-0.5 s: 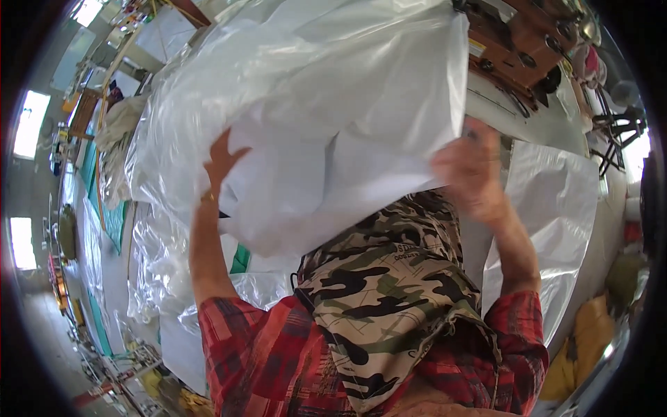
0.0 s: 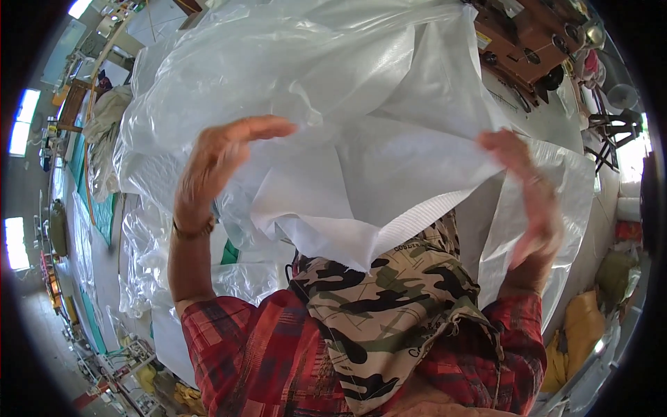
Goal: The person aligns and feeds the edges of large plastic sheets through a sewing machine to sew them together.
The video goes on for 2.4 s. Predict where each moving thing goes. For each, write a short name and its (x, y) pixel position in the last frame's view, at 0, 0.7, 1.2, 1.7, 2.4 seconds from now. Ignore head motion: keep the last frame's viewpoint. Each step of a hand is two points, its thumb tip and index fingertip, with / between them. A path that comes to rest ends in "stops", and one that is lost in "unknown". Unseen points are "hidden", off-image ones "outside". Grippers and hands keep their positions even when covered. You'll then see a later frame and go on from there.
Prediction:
large translucent white plastic sheet: (318, 125) (318, 111) (325, 117) (332, 94) (334, 108)
left hand: (266, 151)/(282, 129) (100, 207)/(102, 207) (102, 207)/(96, 202) (314, 155)/(317, 142) (387, 152)/(380, 139)
right hand: (501, 285)/(490, 146) (572, 180)/(564, 177) (536, 106)/(532, 93) outside (361, 75)/(364, 81)

